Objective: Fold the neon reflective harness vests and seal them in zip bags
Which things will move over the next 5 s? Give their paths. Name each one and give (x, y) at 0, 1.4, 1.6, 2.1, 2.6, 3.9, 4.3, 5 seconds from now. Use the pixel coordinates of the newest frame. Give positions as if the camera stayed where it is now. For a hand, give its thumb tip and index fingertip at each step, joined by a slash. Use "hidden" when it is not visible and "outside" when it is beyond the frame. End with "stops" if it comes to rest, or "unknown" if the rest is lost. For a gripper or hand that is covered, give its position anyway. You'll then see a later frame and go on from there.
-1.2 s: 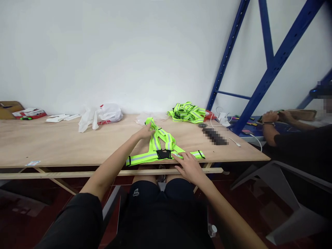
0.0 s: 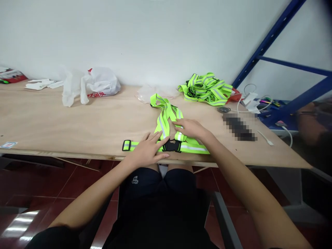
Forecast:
neon reflective harness vest: (168, 133) (170, 138) (171, 136) (171, 134) (171, 130) (172, 138) stops
left hand: (169, 155)/(170, 137) (158, 104)/(154, 106) (156, 99)/(151, 99) (154, 87)/(152, 91) (161, 87)/(164, 90) (164, 101)/(162, 93) (172, 112)/(167, 103) (171, 111)/(169, 102)
right hand: (176, 127)/(172, 123) (170, 115)/(170, 116) (171, 116)/(171, 117) (170, 116)/(169, 116) (168, 95)/(165, 91) (176, 106)/(172, 103) (176, 101)/(172, 100) (172, 102)/(167, 100)

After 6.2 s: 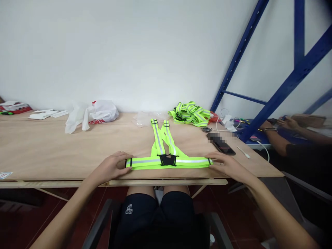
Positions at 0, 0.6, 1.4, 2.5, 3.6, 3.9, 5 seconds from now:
neon reflective harness vest: (165, 151) (167, 154) (170, 151) (170, 151) (162, 152) (162, 145) (163, 151)
left hand: (131, 167)/(135, 157) (133, 172)/(135, 159) (159, 146)/(160, 135) (190, 171)/(190, 166) (179, 183)/(179, 168) (177, 185)/(177, 171) (163, 174)/(163, 167)
right hand: (208, 165)/(203, 159) (186, 171)/(181, 162) (169, 173)/(166, 165) (215, 170)/(202, 160) (159, 154)/(153, 140) (150, 164)/(141, 153) (171, 169)/(167, 162)

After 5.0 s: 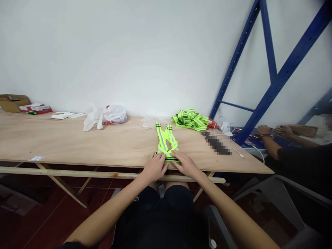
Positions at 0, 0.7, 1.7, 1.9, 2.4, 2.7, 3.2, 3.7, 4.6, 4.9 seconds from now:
left hand: (167, 164)/(167, 159) (163, 170)/(169, 163) (164, 165)/(174, 160) (168, 163)/(174, 155) (165, 165)/(165, 162) (163, 165)/(162, 165) (164, 164)/(166, 159) (165, 148)/(163, 151) (166, 165)/(166, 155) (163, 168)/(165, 160)
right hand: (174, 161)/(170, 155) (176, 168)/(172, 162) (179, 163)/(174, 159) (179, 160)/(176, 155) (173, 165)/(169, 159) (172, 167)/(167, 160) (175, 164)/(168, 157) (171, 151)/(168, 148) (168, 163)/(167, 152) (171, 167)/(169, 158)

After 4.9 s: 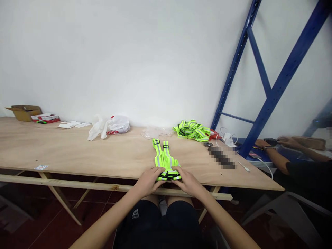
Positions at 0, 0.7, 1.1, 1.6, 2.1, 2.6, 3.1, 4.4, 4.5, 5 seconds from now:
neon reflective harness vest: (167, 164) (165, 159) (165, 158) (169, 167) (170, 165) (170, 163) (172, 166) (176, 172) (176, 172) (176, 165)
left hand: (164, 182)/(167, 173) (162, 159)/(160, 163) (162, 159)/(163, 161) (168, 184)/(167, 169) (167, 163)/(165, 166) (167, 157)/(166, 156) (169, 171)/(166, 169) (171, 182)/(170, 178) (172, 182)/(170, 177) (174, 159)/(167, 164)
right hand: (173, 182)/(170, 171) (171, 163)/(172, 163) (172, 165)/(168, 159) (172, 184)/(169, 169) (173, 165)/(172, 165) (173, 160)/(172, 157) (173, 178)/(173, 166) (183, 182)/(179, 168) (183, 183)/(179, 168) (180, 160)/(181, 165)

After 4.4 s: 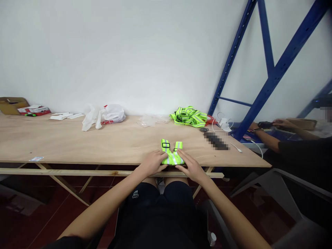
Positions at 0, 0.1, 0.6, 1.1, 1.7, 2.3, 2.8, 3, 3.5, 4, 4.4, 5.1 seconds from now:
neon reflective harness vest: (172, 155) (172, 155) (172, 149) (172, 148) (172, 148) (172, 148) (167, 147) (169, 142) (172, 133) (172, 133) (177, 131) (179, 132)
clear zip bag with red seal: (154, 120) (154, 120) (154, 120) (154, 120) (154, 120) (154, 120) (154, 120) (154, 120) (154, 120) (155, 118) (153, 106) (159, 142)
left hand: (167, 164)/(166, 161) (168, 164)/(167, 160) (170, 143)/(164, 149) (167, 141)/(166, 141) (168, 140)/(170, 139) (169, 140)/(170, 136) (165, 134)/(164, 132) (158, 131)/(160, 128) (149, 128)/(149, 129) (150, 122)/(153, 117) (146, 111)/(143, 108) (157, 151)/(170, 133)
right hand: (178, 163)/(175, 151) (178, 164)/(175, 151) (176, 144)/(177, 148) (176, 142)/(178, 146) (175, 142)/(176, 143) (168, 153)/(168, 137) (166, 151)/(163, 140) (168, 146)/(166, 137) (170, 135)/(170, 130) (171, 136)/(170, 129) (175, 134)/(174, 128) (177, 134)/(176, 128)

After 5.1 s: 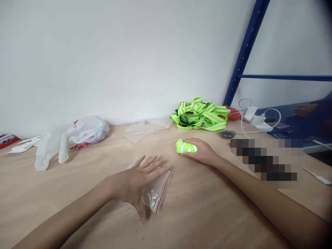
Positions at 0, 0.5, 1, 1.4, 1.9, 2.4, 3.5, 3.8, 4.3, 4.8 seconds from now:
neon reflective harness vest: (186, 147) (181, 155) (174, 172) (173, 170) (170, 164) (169, 166) (164, 166) (152, 162) (150, 162) (148, 159)
clear zip bag with red seal: (153, 188) (145, 167) (149, 173) (157, 170) (154, 165) (156, 165) (162, 164) (161, 165) stops
left hand: (148, 219)/(171, 165) (159, 187)/(158, 148) (164, 193)/(165, 153) (176, 187)/(174, 153) (172, 182)/(171, 150) (176, 181)/(176, 150) (178, 181)/(180, 151) (177, 181)/(179, 150) (174, 186)/(178, 158) (176, 183)/(179, 159)
right hand: (183, 152)/(181, 140) (178, 164)/(173, 148) (172, 184)/(163, 163) (174, 179)/(170, 159) (178, 172)/(172, 154) (174, 171)/(164, 159) (170, 178)/(170, 176) (172, 178)/(167, 179) (170, 181)/(163, 176) (181, 166)/(178, 170)

